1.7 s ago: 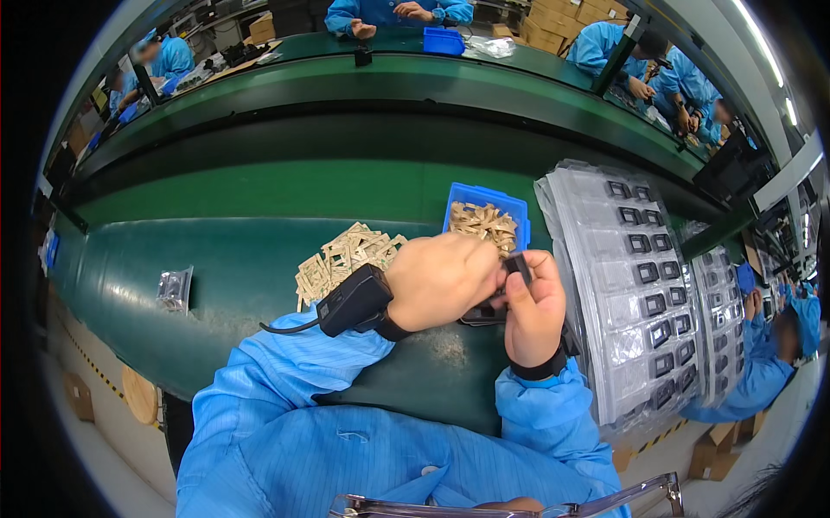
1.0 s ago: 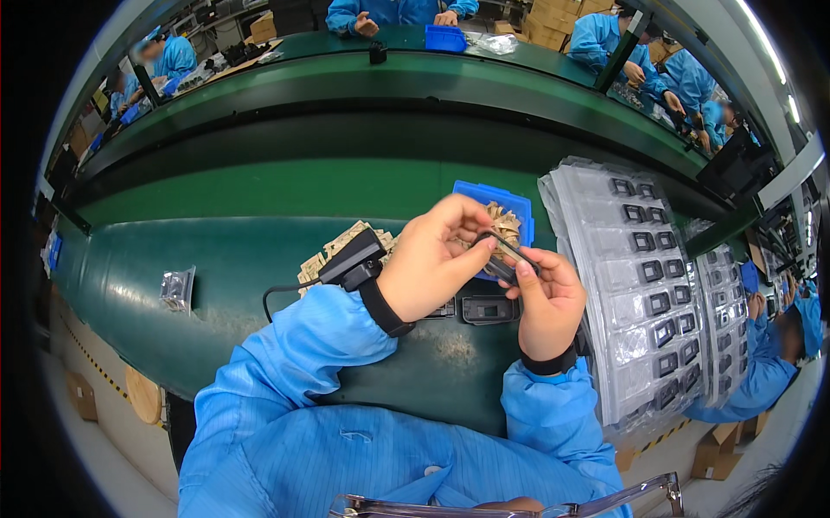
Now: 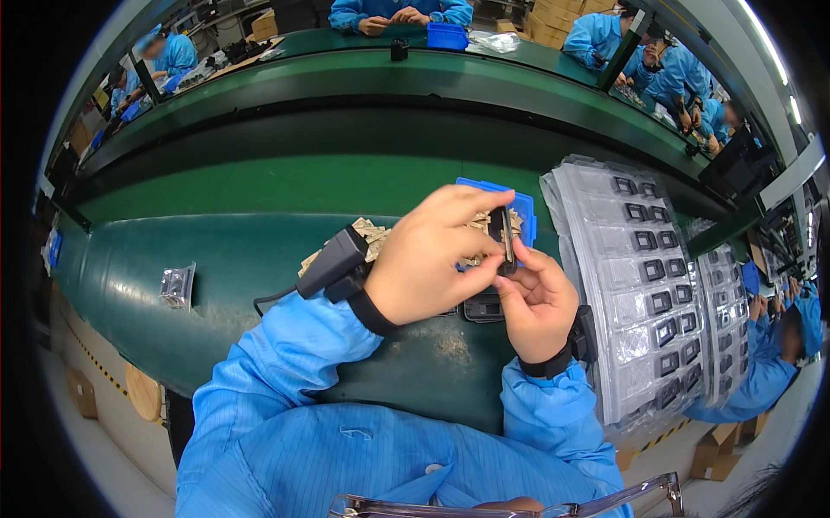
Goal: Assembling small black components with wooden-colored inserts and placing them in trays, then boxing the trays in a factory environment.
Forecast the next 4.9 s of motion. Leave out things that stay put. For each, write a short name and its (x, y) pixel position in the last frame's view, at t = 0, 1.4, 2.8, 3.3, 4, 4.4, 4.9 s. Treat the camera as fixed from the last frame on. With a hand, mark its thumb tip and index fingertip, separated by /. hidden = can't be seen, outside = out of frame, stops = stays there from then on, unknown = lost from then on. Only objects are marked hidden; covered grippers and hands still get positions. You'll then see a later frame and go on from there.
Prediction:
black plastic housing with window: (502, 241) (504, 266) (426, 288) (430, 299) stops
adhesive gasket frame with tan backing: hidden hidden hidden hidden hidden (317, 257) (430, 284)
left hand: (489, 259)/(495, 247) (498, 260)/(514, 238) (435, 283)/(406, 275) (309, 311)/(302, 291) (319, 264)/(311, 259) (315, 261)/(313, 248) (416, 282)/(423, 264)
right hand: (501, 281)/(513, 243) (519, 268)/(520, 257) (517, 259)/(506, 254) (486, 273)/(482, 272) (475, 276)/(476, 278) (470, 278)/(472, 281) (463, 293)/(468, 258)

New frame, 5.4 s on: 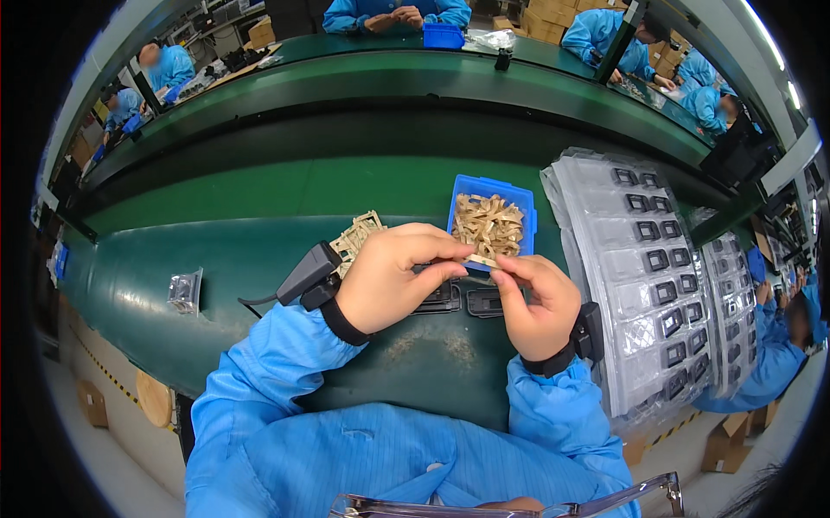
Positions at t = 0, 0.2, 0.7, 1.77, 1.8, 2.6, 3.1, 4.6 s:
adhesive gasket frame with tan backing: (479, 262) (479, 268) (485, 272) (503, 279) (504, 279) (505, 255) (511, 255) (506, 236)
left hand: (458, 269)/(468, 248) (451, 263)/(461, 252) (457, 274)/(467, 259) (484, 280)/(505, 268) (488, 279)/(507, 265) (478, 215)/(475, 207) (477, 277)/(488, 262) (473, 231)/(477, 212)
right hand: (499, 274)/(503, 260) (501, 272)/(502, 267) (500, 281)/(509, 261) (521, 263)/(514, 262) (522, 262)/(515, 261) (523, 249)/(519, 253) (536, 244)/(530, 248) (518, 249)/(521, 245)

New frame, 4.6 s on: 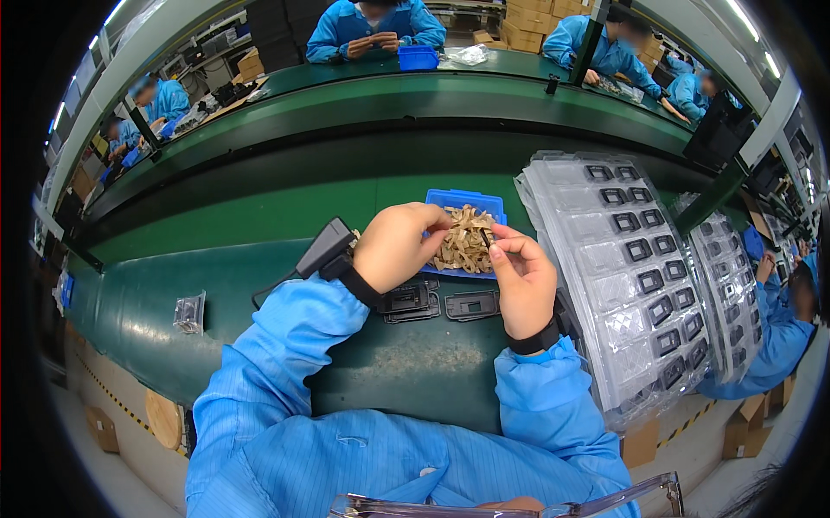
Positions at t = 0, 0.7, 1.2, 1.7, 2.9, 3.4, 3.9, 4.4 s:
black plastic housing with window: (473, 306) (473, 306) (473, 306) (471, 297) (446, 298) (432, 289) (446, 292) (449, 295)
adhesive gasket frame with tan backing: (477, 241) (468, 247) (487, 241) (485, 244) (444, 286) hidden hidden hidden
left hand: (446, 240)/(448, 222) (450, 256)/(453, 247) (447, 275)/(443, 257) (455, 315)/(455, 287) (422, 289)/(434, 276) (414, 284)/(424, 272) (424, 287)/(436, 273) (424, 289)/(438, 273)
right hand: (489, 252)/(492, 248) (473, 277)/(484, 245) (488, 263)/(502, 230) (490, 264)/(501, 233) (445, 316)/(449, 281) (441, 311)/(440, 267) (450, 316)/(453, 266) (449, 319)/(458, 269)

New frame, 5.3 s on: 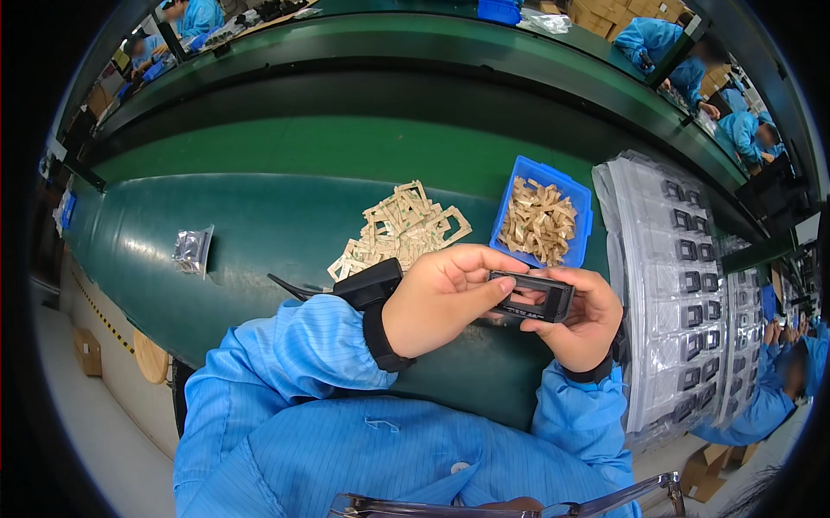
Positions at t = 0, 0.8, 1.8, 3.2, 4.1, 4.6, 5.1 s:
black plastic housing with window: (530, 295) (531, 296) (518, 284) (522, 271) (575, 252) (570, 280) (575, 296)
left hand: (507, 287)/(526, 268) (507, 298)/(526, 272) (507, 283)/(526, 239) (502, 263)/(504, 245) (513, 201)/(520, 192) (566, 286)/(581, 260) (566, 304)/(577, 280)
right hand: (524, 326)/(549, 273) (523, 325)/(550, 271) (540, 292)/(548, 244) (512, 310)/(531, 291) (603, 256)/(593, 238) (581, 292)/(585, 270) (582, 305)/(584, 283)

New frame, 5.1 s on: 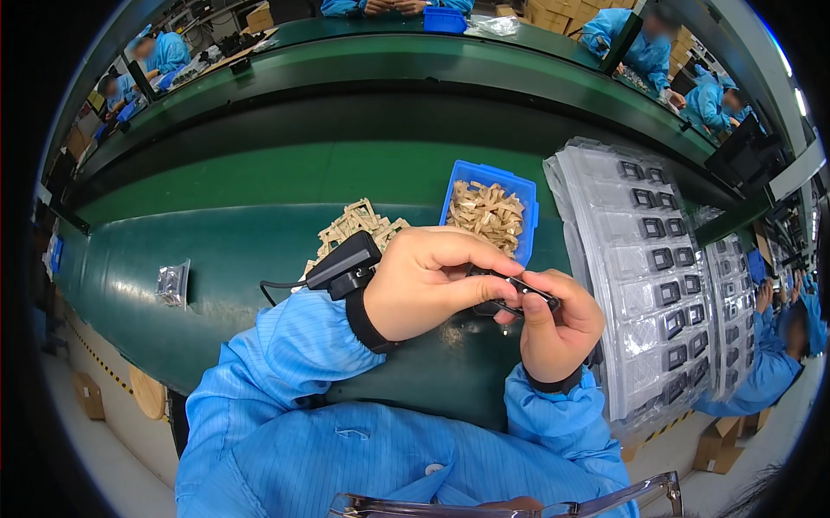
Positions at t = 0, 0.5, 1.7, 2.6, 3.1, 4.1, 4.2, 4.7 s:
black plastic housing with window: (514, 287) (520, 298) (499, 306) (476, 306) (509, 308) (539, 339) (538, 343) (515, 285)
left hand: (504, 296)/(513, 271) (505, 293)/(512, 280) (496, 293)/(500, 282) (479, 285)/(470, 288) (505, 309)/(526, 289) (513, 351)/(528, 331) (516, 355)/(528, 334) (497, 289)/(495, 283)
right hand: (524, 296)/(523, 274) (533, 296)/(524, 279) (546, 277)/(530, 279) (504, 281)/(497, 286) (570, 306)/(555, 291) (538, 340)/(536, 323) (544, 339)/(542, 328) (527, 283)/(546, 257)

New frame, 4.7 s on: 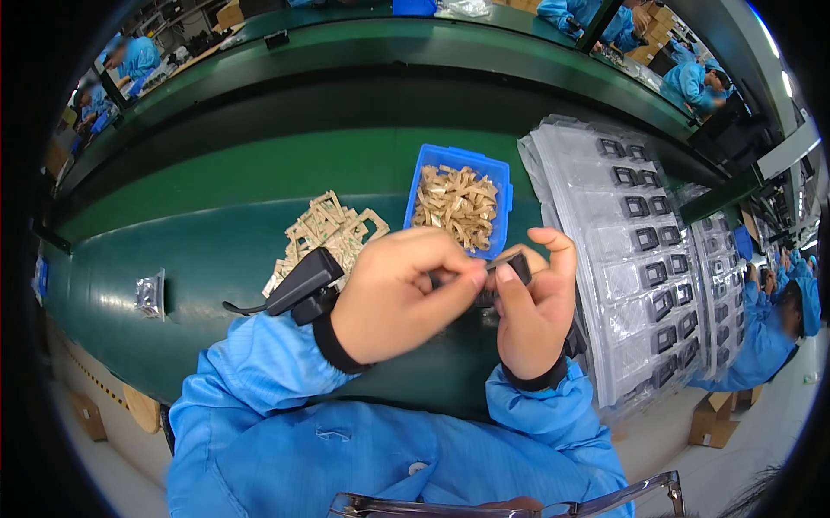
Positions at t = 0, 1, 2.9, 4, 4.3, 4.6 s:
black plastic housing with window: (493, 276) (476, 240) (505, 239) (493, 288) (479, 280) (476, 286)
left hand: (473, 281)/(471, 275) (448, 226)/(448, 209) (412, 187)/(416, 182) (469, 271)/(492, 251) (464, 272)/(468, 257) (470, 274)/(455, 272)
right hand: (506, 272)/(526, 244) (479, 282)/(493, 244) (505, 255)/(523, 239) (510, 274)/(502, 262) (520, 248)/(497, 250) (520, 255)/(492, 260)

